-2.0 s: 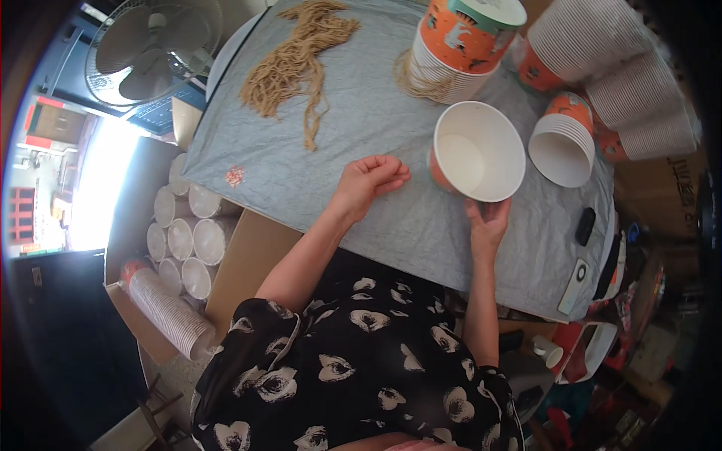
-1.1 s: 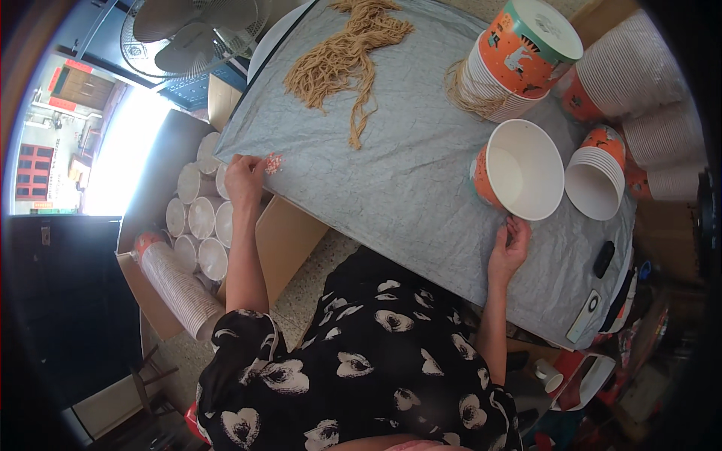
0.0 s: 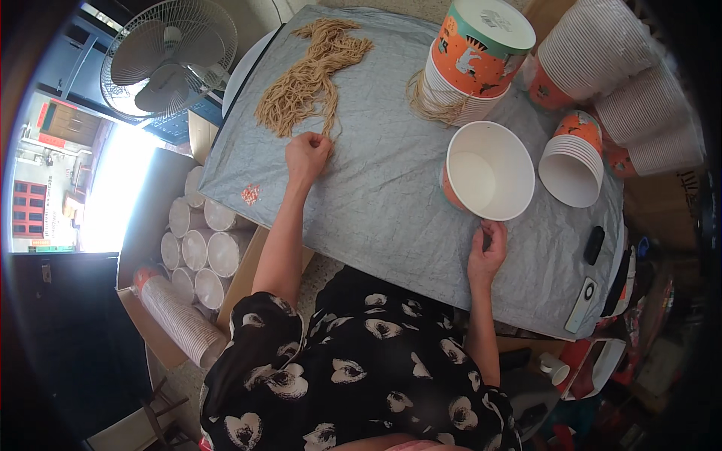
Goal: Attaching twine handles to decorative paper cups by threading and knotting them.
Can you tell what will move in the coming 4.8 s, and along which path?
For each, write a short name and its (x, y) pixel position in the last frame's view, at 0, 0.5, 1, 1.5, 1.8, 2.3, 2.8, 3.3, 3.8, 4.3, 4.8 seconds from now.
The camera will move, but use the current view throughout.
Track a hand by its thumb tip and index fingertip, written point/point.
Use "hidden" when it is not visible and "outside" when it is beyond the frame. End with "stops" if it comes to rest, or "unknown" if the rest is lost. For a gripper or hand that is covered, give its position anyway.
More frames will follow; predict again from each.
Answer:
single strand of jute twine: (331, 122) (343, 163) (448, 258) (480, 250) (492, 265) (511, 254) (487, 249) (489, 247) (477, 254) (474, 252) (481, 253)
left hand: (327, 139)/(322, 141) (349, 186)/(348, 189) (441, 257)/(442, 252) (452, 245)/(456, 230) (482, 277)/(496, 252) (473, 243)/(471, 240) (442, 244)/(444, 236) (460, 257)/(458, 249) (466, 258)/(465, 249) (468, 247)/(459, 257) (472, 254)/(469, 254)
right hand: (480, 231)/(487, 220) (478, 233)/(483, 222) (449, 263)/(445, 260) (508, 267)/(506, 264) (500, 274)/(500, 270) (542, 268)/(545, 268) (513, 266)/(517, 259) (493, 260)/(496, 250) (477, 259)/(476, 256) (477, 261)/(477, 258) (488, 256)/(485, 256)

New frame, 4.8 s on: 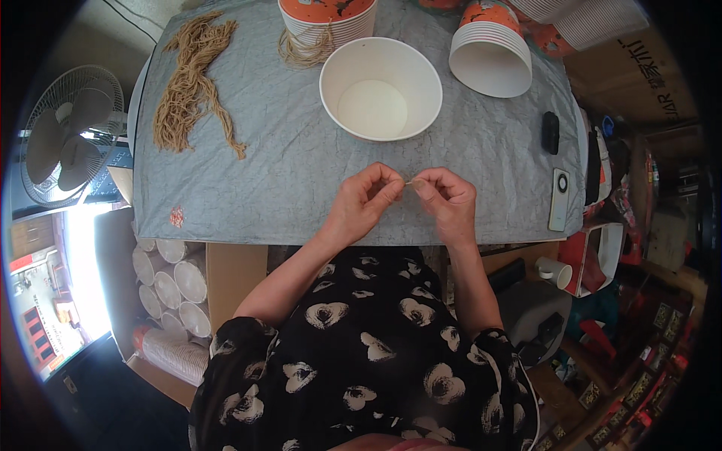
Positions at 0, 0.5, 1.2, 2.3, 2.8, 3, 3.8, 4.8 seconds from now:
orange paper cup with white interior: (380, 89) (387, 113) (401, 135) (397, 104) (385, 102) (386, 103) (363, 103) (363, 103)
single strand of jute twine: (410, 182) (422, 156) (409, 178) (411, 148) (412, 153) (402, 162) (428, 174) (430, 162)
left hand: (398, 186)/(397, 187) (368, 174)/(376, 165) (375, 198)/(379, 187) (378, 170)/(404, 158) (387, 164)/(403, 150) (384, 163)/(399, 150) (426, 168)/(417, 183) (411, 161)/(418, 163)
right hand: (418, 182)/(416, 182) (431, 149)/(430, 153) (411, 174)/(412, 180) (419, 150)/(418, 156) (403, 164)/(397, 163) (401, 170)/(396, 169) (437, 178)/(432, 176) (446, 167)/(446, 169)

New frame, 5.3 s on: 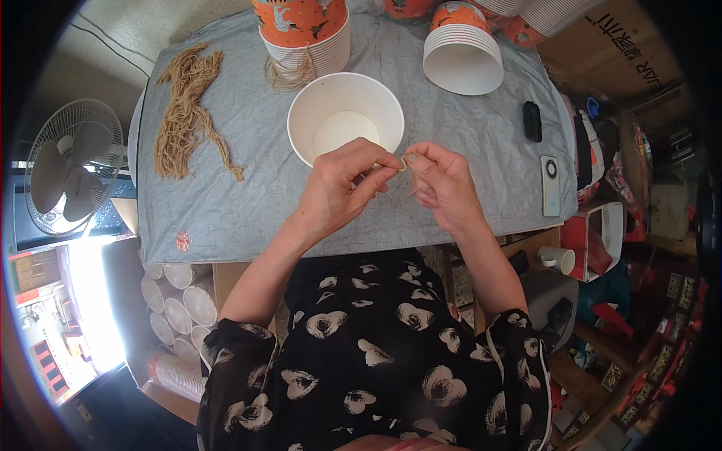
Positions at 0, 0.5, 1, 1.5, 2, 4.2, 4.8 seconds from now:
single strand of jute twine: (404, 165) (398, 172) (390, 167) (394, 164) (397, 171) stops
left hand: (390, 173)/(394, 167) (386, 176)/(386, 164) (382, 162)/(382, 161) (385, 168)/(387, 163) (389, 175)/(390, 170) (385, 182)/(380, 163) (387, 179)/(387, 172)
right hand: (412, 155)/(406, 159) (402, 163)/(397, 169) (400, 177)/(402, 160) (398, 175)/(399, 170) (401, 169)/(399, 171) (398, 168)/(396, 171) (402, 175)/(396, 172)

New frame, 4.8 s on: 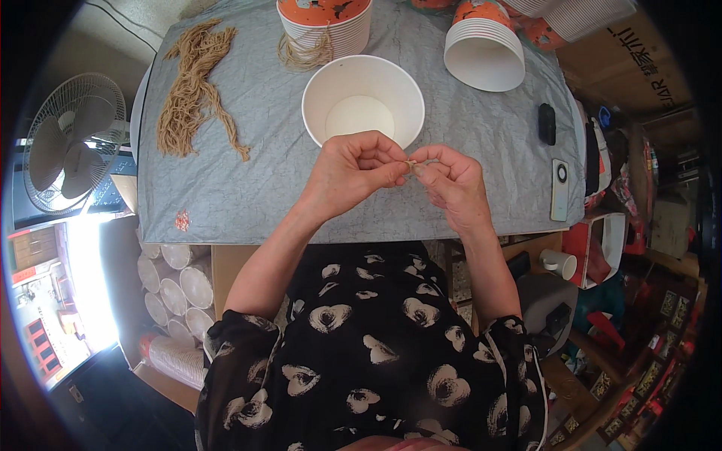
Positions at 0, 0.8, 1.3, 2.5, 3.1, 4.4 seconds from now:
single strand of jute twine: (412, 163) (410, 168) (414, 162) (434, 180) (417, 138) (378, 144)
left hand: (403, 169)/(404, 161) (402, 170)/(402, 165) (400, 165)/(406, 157) (396, 171)/(399, 163) (406, 168)/(406, 143) (361, 195)/(358, 190)
right hand: (419, 166)/(413, 162) (419, 159)/(413, 164) (423, 154)/(418, 159) (471, 197)/(469, 198) (485, 175)/(474, 156) (417, 164)/(412, 144)

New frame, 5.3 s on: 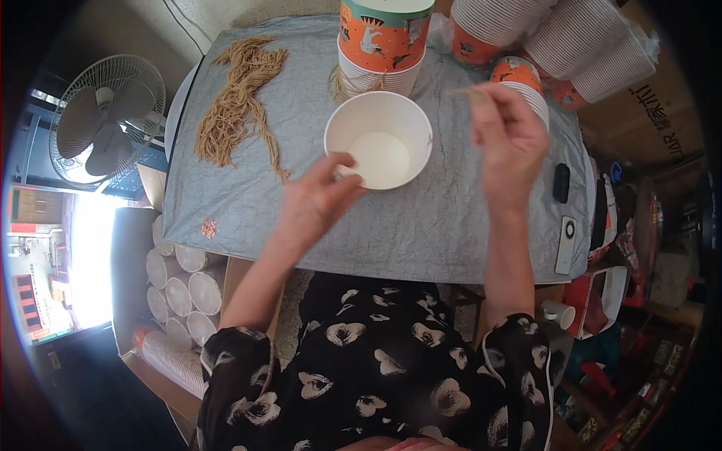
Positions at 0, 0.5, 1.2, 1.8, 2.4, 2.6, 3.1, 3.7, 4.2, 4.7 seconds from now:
orange paper cup with white interior: (378, 140) (386, 158) (358, 186) (366, 175) (370, 176) (370, 177) (376, 182) (382, 183) (373, 191) (373, 191)
single strand of jute twine: (453, 94) (407, 145) (366, 177) (373, 172) (378, 167) (380, 167) (384, 169) (389, 172) (376, 214) (372, 207)
left hand: (361, 198)/(357, 184) (333, 185)/(340, 166) (309, 223)/(313, 213) (321, 210)/(325, 198) (366, 242)/(342, 224) (358, 233)/(346, 221) (361, 240)/(352, 227) (360, 236)/(357, 229) (330, 237)/(328, 233) (372, 208)/(390, 209)
right hand: (470, 101)/(464, 100) (374, 175)/(376, 180) (347, 218)/(352, 220) (350, 214)/(353, 212) (365, 214)/(366, 214) (365, 217)/(367, 218) (372, 221)/(376, 224) (371, 221)/(373, 221) (399, 200)/(400, 195) (366, 180)/(360, 173)

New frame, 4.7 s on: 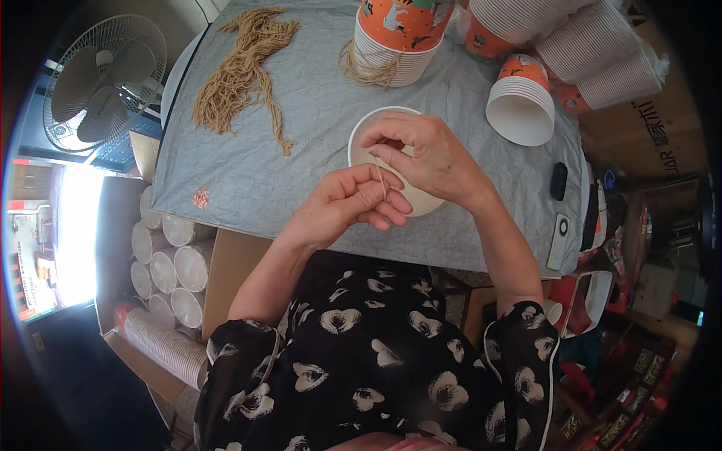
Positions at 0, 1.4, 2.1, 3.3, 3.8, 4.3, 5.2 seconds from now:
single strand of jute twine: (381, 180) (409, 170) (404, 175) (394, 138) (401, 151) (405, 154) (402, 166)
left hand: (382, 182)/(398, 184) (395, 184)/(402, 187) (390, 184)/(394, 183) (382, 146)/(384, 140) (389, 155)/(392, 149) (394, 160)/(396, 153) (397, 171)/(395, 166)
right hand: (378, 152)/(372, 145) (421, 179)/(417, 176) (412, 159)/(409, 162) (408, 151)/(405, 141) (405, 161)/(406, 153) (407, 155)/(405, 156) (410, 164)/(404, 163)

